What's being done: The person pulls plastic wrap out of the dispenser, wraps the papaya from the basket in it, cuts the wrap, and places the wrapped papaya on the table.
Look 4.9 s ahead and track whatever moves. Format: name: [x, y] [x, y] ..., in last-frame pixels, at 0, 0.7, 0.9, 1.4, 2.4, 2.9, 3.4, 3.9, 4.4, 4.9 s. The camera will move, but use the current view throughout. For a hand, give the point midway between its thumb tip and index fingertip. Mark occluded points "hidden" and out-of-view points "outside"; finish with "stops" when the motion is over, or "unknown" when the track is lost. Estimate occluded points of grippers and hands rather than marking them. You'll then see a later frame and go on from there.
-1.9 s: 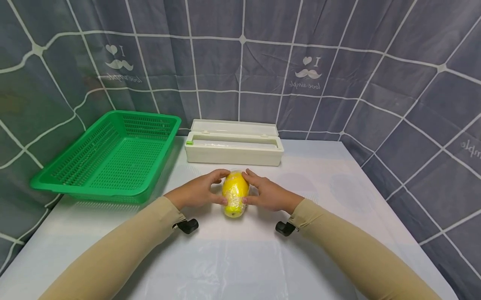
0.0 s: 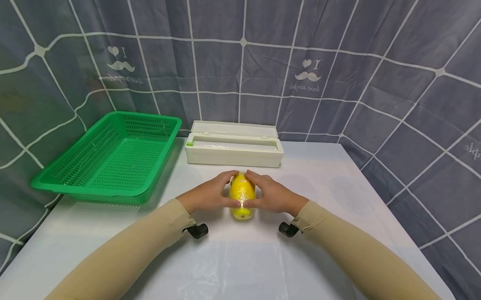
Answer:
right hand: [242, 189] [245, 193] [248, 191] stops

